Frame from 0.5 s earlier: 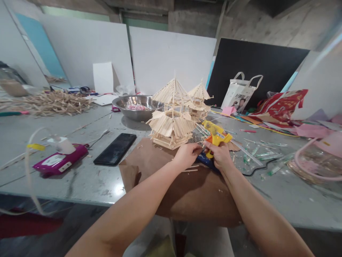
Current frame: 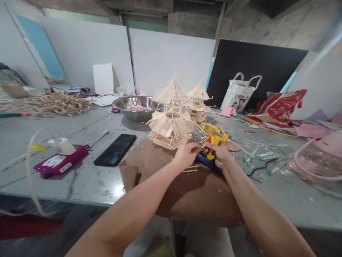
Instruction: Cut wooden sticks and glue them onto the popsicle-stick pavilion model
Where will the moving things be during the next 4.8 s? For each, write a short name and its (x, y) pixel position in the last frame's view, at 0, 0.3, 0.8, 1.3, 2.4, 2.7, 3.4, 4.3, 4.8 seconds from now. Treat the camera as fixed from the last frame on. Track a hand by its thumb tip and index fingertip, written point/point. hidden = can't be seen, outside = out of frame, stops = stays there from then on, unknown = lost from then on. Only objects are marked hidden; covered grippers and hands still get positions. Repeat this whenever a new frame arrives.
yellow hot glue gun: (214, 136) (213, 136) (218, 135) (216, 136) (220, 135) (220, 134) (220, 135) (210, 141) (206, 142)
short thin wooden stick: (202, 148) (203, 148) (200, 144) (200, 145) (173, 112) (174, 112) (173, 111) (182, 136) (180, 137)
left hand: (201, 150)/(203, 152) (203, 149)/(204, 152) (198, 149)/(200, 150) (205, 146)/(203, 152) (172, 106)/(171, 110) (171, 106)/(171, 109) (171, 105)/(171, 108) (180, 139)/(179, 139) (179, 139)/(179, 139)
right hand: (204, 143)/(207, 142) (205, 143)/(207, 143) (207, 140)/(210, 139) (203, 143)/(206, 141) (208, 141)/(211, 140) (209, 140)/(211, 139) (209, 140)/(210, 139) (205, 144)/(204, 149) (201, 147)/(204, 155)

